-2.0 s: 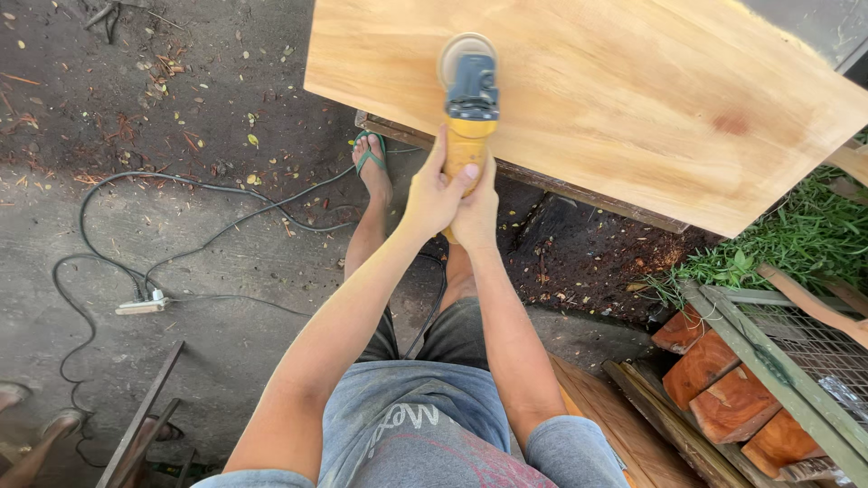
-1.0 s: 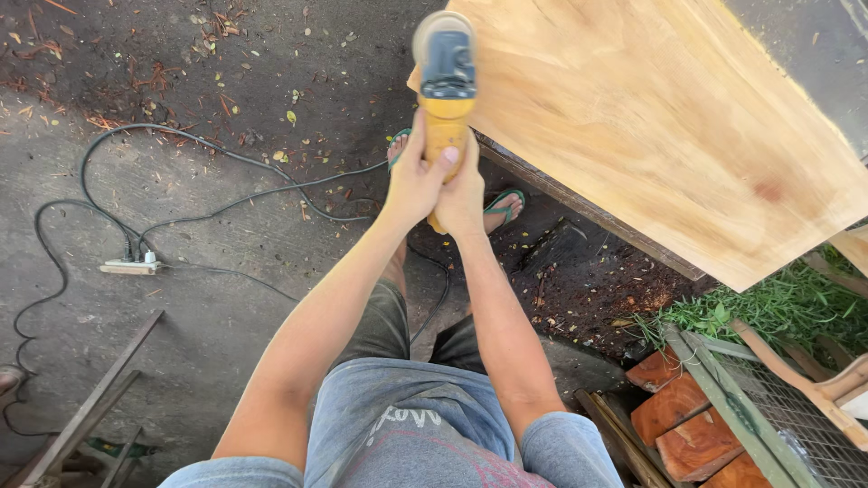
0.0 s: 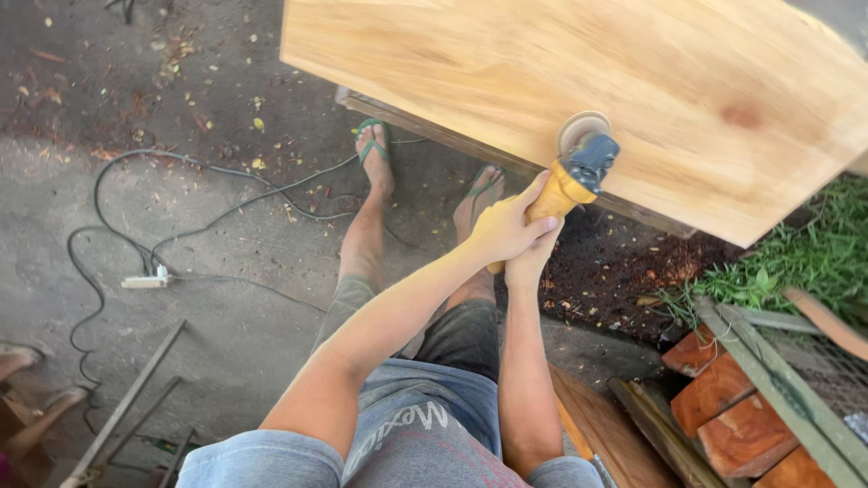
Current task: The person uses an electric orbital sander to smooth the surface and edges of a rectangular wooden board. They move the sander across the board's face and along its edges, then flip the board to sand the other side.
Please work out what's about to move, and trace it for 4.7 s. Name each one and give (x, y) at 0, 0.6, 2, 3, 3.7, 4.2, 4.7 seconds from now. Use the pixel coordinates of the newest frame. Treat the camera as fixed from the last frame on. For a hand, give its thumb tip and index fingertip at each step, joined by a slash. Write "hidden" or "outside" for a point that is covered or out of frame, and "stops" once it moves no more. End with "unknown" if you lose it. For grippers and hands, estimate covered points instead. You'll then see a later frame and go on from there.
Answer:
yellow and dark grey electric sander: (568, 187) (339, 106) (541, 164) outside outside (474, 24) (448, 3)
left hand: (554, 223)/(546, 167) (353, 143)/(322, 107) (534, 205)/(508, 162) (418, 24)/outside (434, 9)/outside (477, 63)/(447, 25) (456, 46)/(418, 5)
right hand: (521, 211)/(546, 196) (325, 158)/(357, 115) (506, 203)/(548, 177) (388, 45)/outside (401, 47)/(448, 1) (441, 82)/(494, 48) (423, 74)/(468, 28)

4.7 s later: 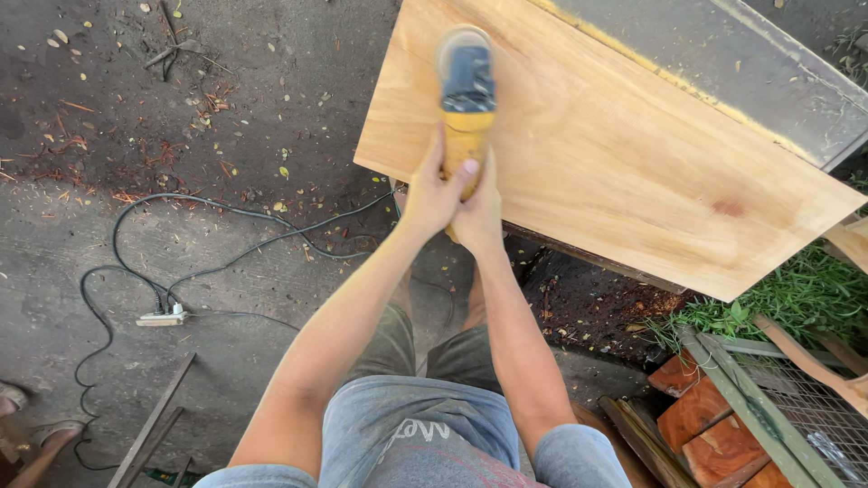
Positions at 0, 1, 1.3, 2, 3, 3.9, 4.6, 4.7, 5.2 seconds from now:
yellow and dark grey electric sander: (467, 122) (606, 178) (514, 135) (509, 159) (573, 146) (484, 106) (610, 175) (599, 174) (529, 128)
left hand: (473, 161)/(439, 120) (596, 215)/(576, 160) (518, 174)/(484, 131) (503, 200)/(476, 156) (566, 188)/(537, 139) (489, 139)/(455, 100) (597, 213)/(571, 166) (595, 209)/(570, 163) (539, 170)/(512, 131)
right hand: (443, 180)/(483, 139) (556, 213)/(600, 190) (483, 189)/(530, 154) (470, 204)/(517, 172) (529, 190)/(559, 166) (454, 155)/(503, 120) (567, 208)/(595, 191) (558, 209)/(594, 191) (512, 182)/(550, 151)

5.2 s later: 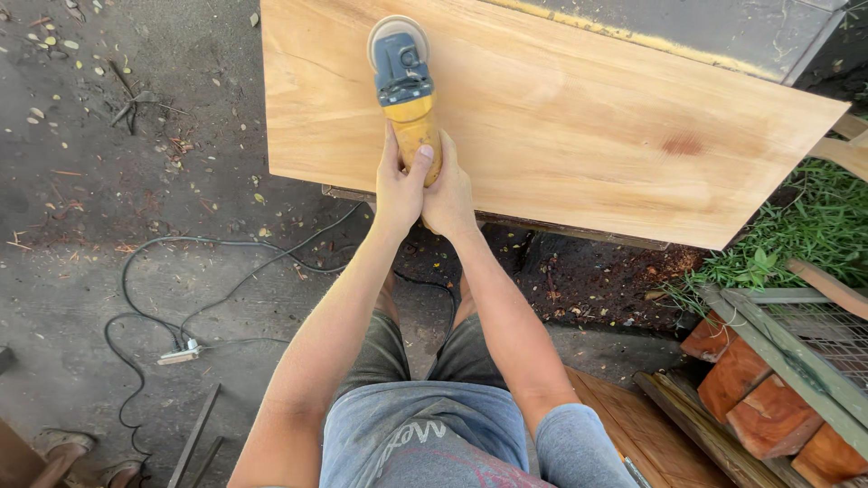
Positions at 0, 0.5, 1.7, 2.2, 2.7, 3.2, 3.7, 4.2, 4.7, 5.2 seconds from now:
yellow and dark grey electric sander: (410, 111) (419, 88) (510, 105) (466, 117) (278, 68) (381, 96) (570, 136) (359, 110) (276, 112) (492, 155)
left hand: (428, 152)/(399, 118) (424, 131)/(382, 86) (518, 149)/(478, 100) (474, 161)/(431, 116) (307, 116)/(265, 81) (397, 142)/(360, 104) (570, 178)/(539, 122) (377, 147)/(336, 115) (305, 150)/(269, 118) (498, 196)/(465, 151)
right hand: (409, 169)/(441, 129) (402, 144)/(426, 120) (479, 162)/(511, 137) (442, 170)/(469, 149) (277, 138)/(306, 92) (368, 158)/(407, 118) (529, 179)/(553, 163) (356, 165)/(381, 128) (291, 173)/(322, 123) (463, 205)/(497, 179)

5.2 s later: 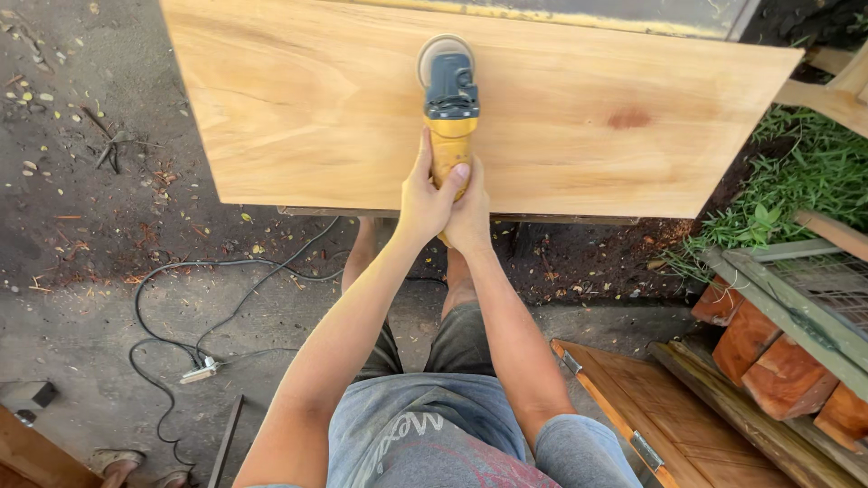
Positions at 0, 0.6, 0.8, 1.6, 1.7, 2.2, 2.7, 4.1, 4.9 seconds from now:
yellow and dark grey electric sander: (450, 127) (472, 144) (523, 143) (454, 153) (470, 158) (501, 155) (367, 145) (428, 164) (193, 155)
left hand: (461, 169)/(423, 129) (489, 173)/(451, 137) (526, 182)/(489, 140) (460, 195)/(422, 155) (471, 195)/(436, 150) (503, 197)/(469, 155) (380, 182)/(336, 148) (433, 201)/(395, 163) (224, 184)/(196, 163)
right hand: (429, 184)/(461, 153) (459, 192)/(491, 156) (496, 186)/(518, 167) (433, 201)/(462, 172) (440, 199)/(467, 174) (475, 199)/(493, 178) (358, 198)/(384, 163) (407, 211)/(429, 186) (229, 205)/(239, 158)

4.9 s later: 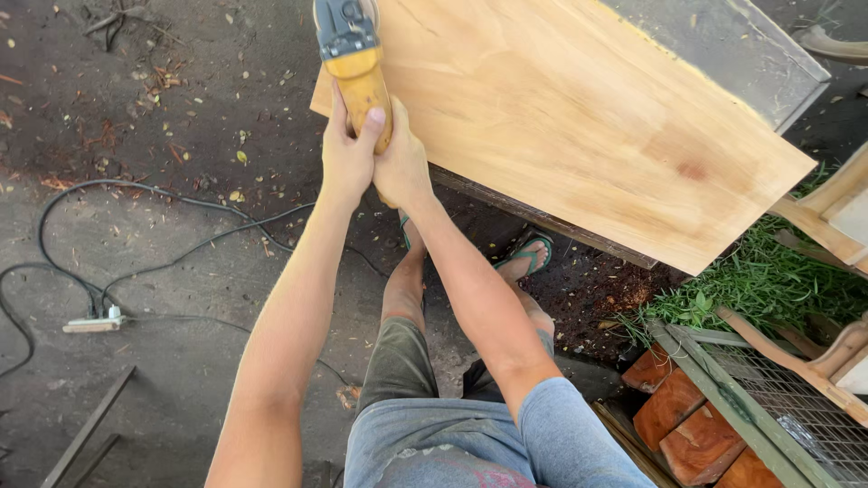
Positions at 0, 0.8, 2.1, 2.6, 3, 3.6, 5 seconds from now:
yellow and dark grey electric sander: (354, 66) (539, 175) (512, 125) (599, 190) (488, 188) (399, 145) (734, 188)
left hand: (381, 113)/(343, 76) (540, 213)/(515, 162) (517, 167)/(482, 126) (597, 229)/(570, 178) (489, 226)/(459, 181) (418, 193)/(387, 147) (725, 223)/(701, 181)
right hand: (361, 136)/(393, 92) (509, 214)/(532, 195) (485, 178)/(523, 146) (554, 222)/(573, 211) (459, 230)/(489, 204) (394, 206)/(429, 168) (712, 227)/(735, 207)

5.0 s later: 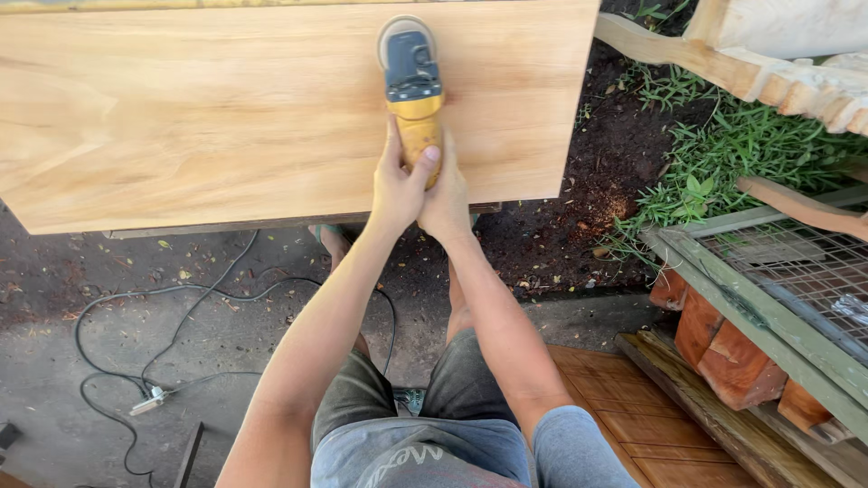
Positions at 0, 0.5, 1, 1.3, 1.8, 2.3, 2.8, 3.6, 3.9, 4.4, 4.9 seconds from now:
yellow and dark grey electric sander: (416, 110) (547, 99) (571, 107) (597, 115) (593, 123) (483, 140) (246, 142) (485, 139) (378, 153) (529, 138) (587, 141)
left hand: (430, 154)/(390, 118) (548, 140)/(510, 98) (581, 141)/(536, 106) (600, 158)/(561, 124) (605, 159)/(558, 120) (492, 178)/(450, 141) (280, 173)/(248, 146) (485, 179)/(449, 136) (402, 185)/(365, 158) (531, 177)/(492, 142) (591, 179)/(551, 138)
right hand: (403, 171)/(440, 127) (513, 149)/(542, 116) (551, 153)/(585, 112) (576, 164)/(615, 122) (570, 172)/(615, 132) (461, 192)/(488, 151) (272, 197)/(295, 141) (454, 182)/(473, 154) (384, 205)/(417, 159) (501, 182)/(529, 150) (558, 183)/(586, 154)

